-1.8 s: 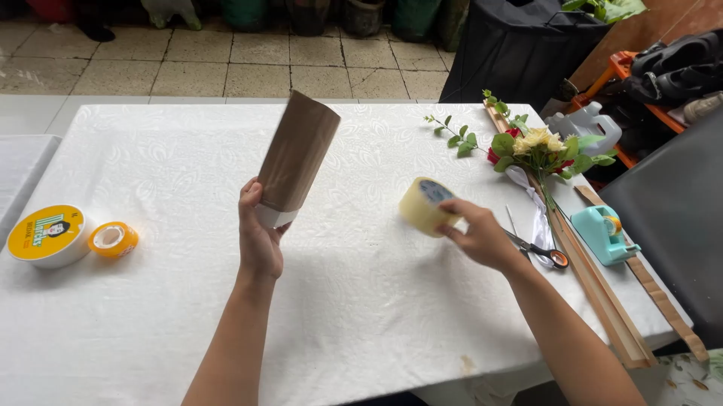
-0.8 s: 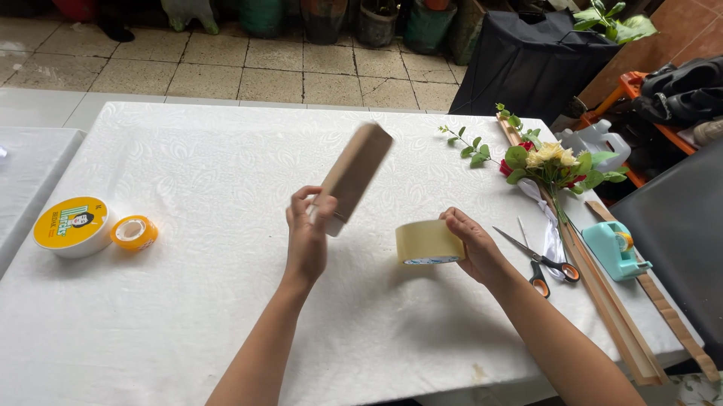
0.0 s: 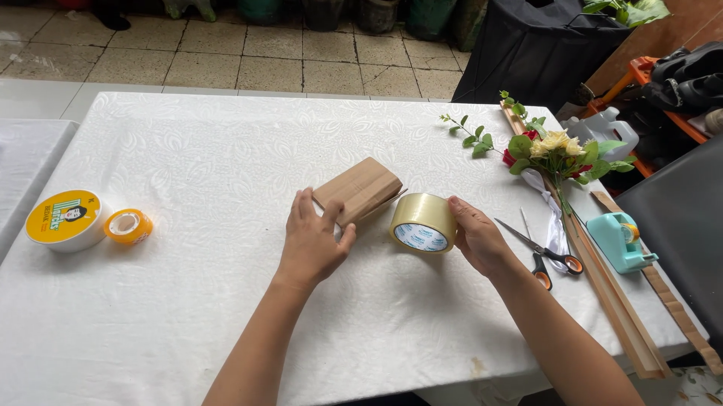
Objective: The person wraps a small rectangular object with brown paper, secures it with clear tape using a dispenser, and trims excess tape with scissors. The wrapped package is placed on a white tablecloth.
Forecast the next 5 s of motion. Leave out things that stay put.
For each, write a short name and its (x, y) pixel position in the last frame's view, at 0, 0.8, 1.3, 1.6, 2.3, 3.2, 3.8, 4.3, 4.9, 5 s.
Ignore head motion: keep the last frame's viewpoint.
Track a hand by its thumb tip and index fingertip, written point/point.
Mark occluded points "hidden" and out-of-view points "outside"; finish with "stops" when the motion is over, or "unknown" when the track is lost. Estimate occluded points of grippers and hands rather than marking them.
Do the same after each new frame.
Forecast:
foam block wrapped in brown paper: (355, 193) (349, 191) (350, 184) (353, 190) (406, 234) (431, 268) (416, 281) (332, 212) (304, 210) (296, 209)
wide clear tape roll: (423, 222) (418, 227) (442, 206) (443, 189) (454, 221) stops
teal tape dispenser: (619, 242) (619, 242) (619, 242) (619, 242) (619, 242) (619, 242) (619, 242) (617, 223) (287, 151) (287, 160)
left hand: (351, 224)/(338, 210) (369, 217)/(355, 194) (375, 201)/(345, 190) (376, 204)/(343, 191) (392, 219)/(386, 224) (424, 291)/(433, 224) (387, 300)/(416, 294) (319, 228)/(326, 206) (302, 218)/(297, 211) (295, 212)/(287, 206)
right hand: (456, 200)/(435, 209) (445, 213)/(426, 221) (456, 200)/(444, 193) (427, 212)/(430, 197) (431, 261)/(442, 215) (464, 306)/(442, 232) (545, 239)/(533, 222) (601, 234)/(655, 212) (287, 179)/(299, 128) (288, 188)/(300, 142)

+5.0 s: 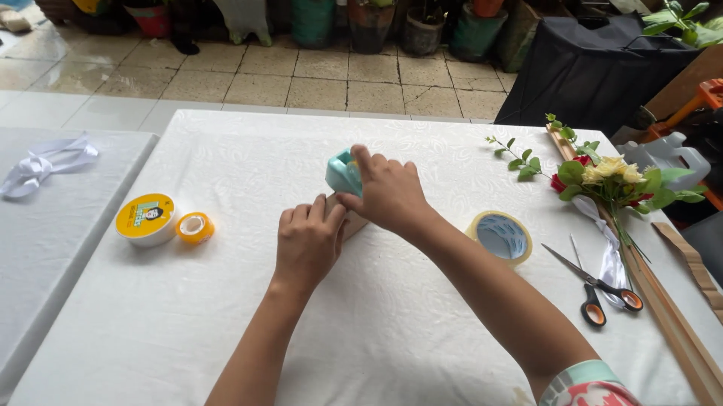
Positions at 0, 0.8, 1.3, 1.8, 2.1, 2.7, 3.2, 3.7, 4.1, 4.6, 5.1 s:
foam block wrapped in brown paper: (348, 219) (346, 224) (359, 242) (350, 254) (350, 252) (346, 249) (363, 244) stops
wide clear tape roll: (500, 238) (500, 238) (500, 238) (500, 238) (500, 238) (500, 238) (493, 241) (499, 245) (494, 243) (499, 292) (458, 269)
teal tape dispenser: (345, 173) (342, 178) (374, 171) (354, 200) (355, 201) (359, 203) (354, 197) stops
left hand: (346, 222)/(339, 215) (342, 219)/(330, 207) (350, 227)/(344, 213) (344, 218)/(339, 215) (335, 217)/(335, 215) (329, 212)/(329, 212) (362, 247)/(337, 168) (354, 237)/(352, 181) (413, 239)/(427, 205) (488, 307)/(479, 267) (452, 274)/(433, 247)
right hand: (341, 199)/(356, 157) (338, 190)/(350, 157) (374, 185)/(393, 149) (353, 217)/(363, 185) (352, 218)/(363, 183) (355, 232)/(369, 188) (463, 268)/(464, 236) (415, 216)/(410, 191) (497, 271)/(496, 262) (489, 275)/(491, 289) (492, 257)/(480, 265)

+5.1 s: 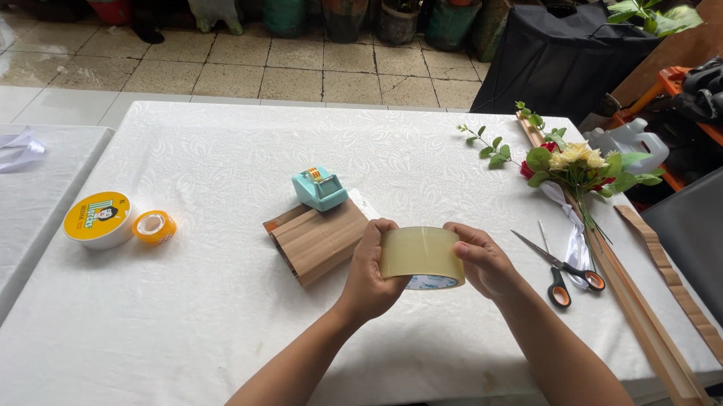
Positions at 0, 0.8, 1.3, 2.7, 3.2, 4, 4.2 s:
wide clear tape roll: (421, 258) (424, 276) (430, 292) (416, 284) (406, 284) (424, 320) (413, 314)
left hand: (416, 264)/(397, 238) (422, 280)/(413, 251) (428, 295)/(426, 263) (412, 289)/(414, 255) (396, 285)/(408, 255) (403, 297)/(434, 288) (399, 289)/(419, 284)
right hand: (457, 245)/(446, 254) (456, 278)/(464, 252) (460, 296)/(475, 287) (445, 270)/(433, 257) (433, 263)/(425, 265) (481, 303)/(465, 309) (450, 307)/(444, 299)

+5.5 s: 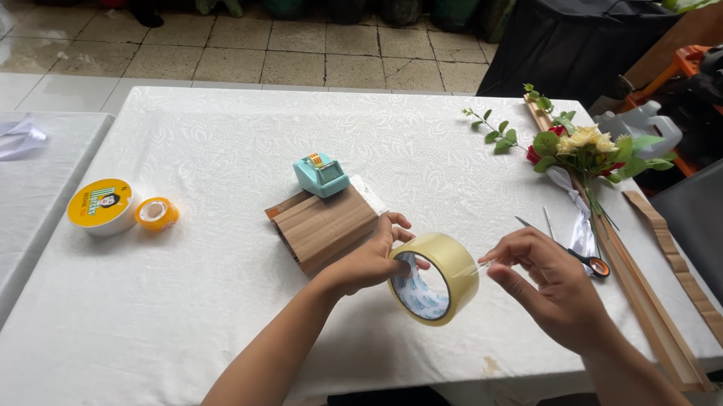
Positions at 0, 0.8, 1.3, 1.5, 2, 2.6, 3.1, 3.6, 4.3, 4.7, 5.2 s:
wide clear tape roll: (434, 277) (435, 289) (386, 318) (376, 317) (370, 307) (429, 268) stops
black and orange scissors: (565, 251) (565, 251) (565, 251) (565, 251) (565, 251) (565, 251) (565, 251) (563, 249) (554, 266) (509, 274) (476, 265)
strip of clear tape: hidden hidden (453, 236) (446, 240) (433, 247) (455, 233) (491, 236) (519, 229) (491, 210) (494, 209) (498, 216)
left hand: (417, 271)/(409, 230) (432, 349)/(421, 328) (390, 322)/(362, 336) (385, 334)/(351, 341) (372, 327)/(367, 276) (467, 213)/(469, 203) (491, 222)/(488, 221) (514, 219)/(511, 218) (492, 191)/(494, 190) (493, 189)/(495, 188) (498, 195)/(500, 193)
right hand: (494, 273)/(491, 265) (476, 238)/(476, 239) (491, 193)/(490, 193) (488, 197)/(487, 200) (485, 224)/(484, 214) (482, 209)/(478, 196) (603, 214)/(601, 190) (562, 276)/(573, 276) (578, 298)/(555, 270) (522, 326)/(519, 272) (503, 306)/(482, 260)

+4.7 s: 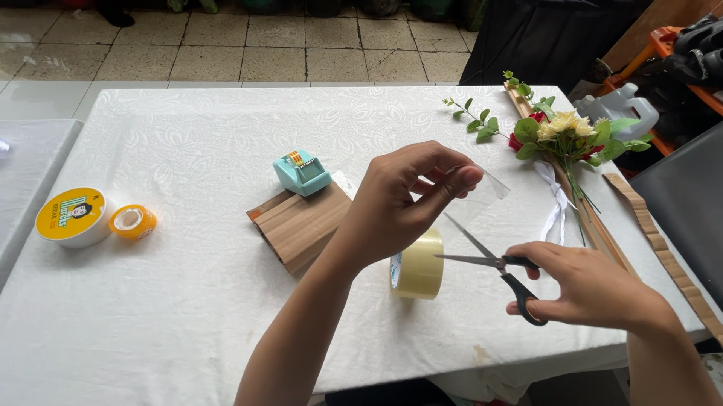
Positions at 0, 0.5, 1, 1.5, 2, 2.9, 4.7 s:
wide clear tape roll: (417, 265) (417, 265) (417, 265) (417, 265) (417, 265) (417, 265) (184, 323)
black and orange scissors: (498, 263) (463, 256) (458, 257) (461, 254) (464, 252) (455, 242) (505, 273)
strip of clear tape: (477, 201) (480, 207) (473, 204) (469, 203) (463, 188) (385, 96) hidden
left hand: (474, 180)/(477, 179) (479, 186)/(482, 184) (475, 182)/(478, 181) (472, 179)/(474, 176) (464, 167)/(467, 163) (408, 184)/(388, 116) unknown
right hand: (512, 314)/(508, 259) (493, 295)/(471, 250) (497, 282)/(467, 257) (492, 280)/(473, 260) (495, 278)/(478, 258) (483, 270)/(467, 249) (222, 331)/(226, 340)

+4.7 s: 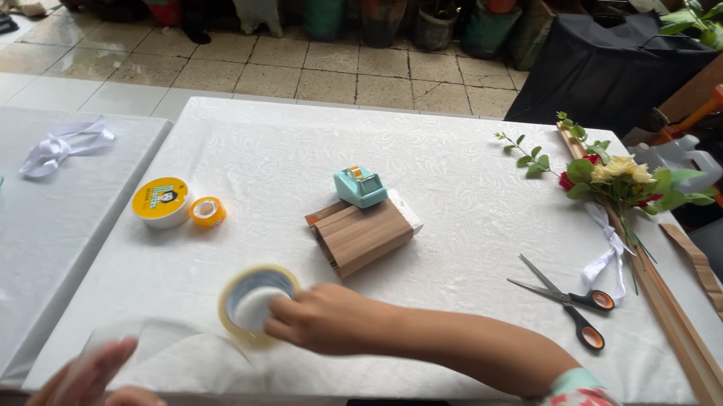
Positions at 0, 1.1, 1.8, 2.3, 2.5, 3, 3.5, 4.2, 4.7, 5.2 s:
foam block wrapped in brown paper: (364, 232) (366, 241) (382, 233) (379, 235) (374, 235) (373, 237) (372, 237) (369, 214) (406, 231) (401, 236)
wide clear tape roll: (260, 304) (223, 274) stops
teal tape dispenser: (359, 187) (344, 183) (644, 218) (681, 274) stops
strip of clear tape: hidden (303, 154) (341, 153) (349, 161) (350, 170) (346, 157) (457, 133) (504, 251) (577, 192) (585, 198)
right hand: (286, 319)/(289, 327) (341, 190)/(350, 150) (631, 224)/(671, 196) (511, 206)/(521, 175) (373, 182)/(376, 135) (361, 145)/(353, 144) (468, 129)/(466, 131) (492, 243)/(484, 241) (584, 197)/(541, 185) (571, 209)/(569, 189)

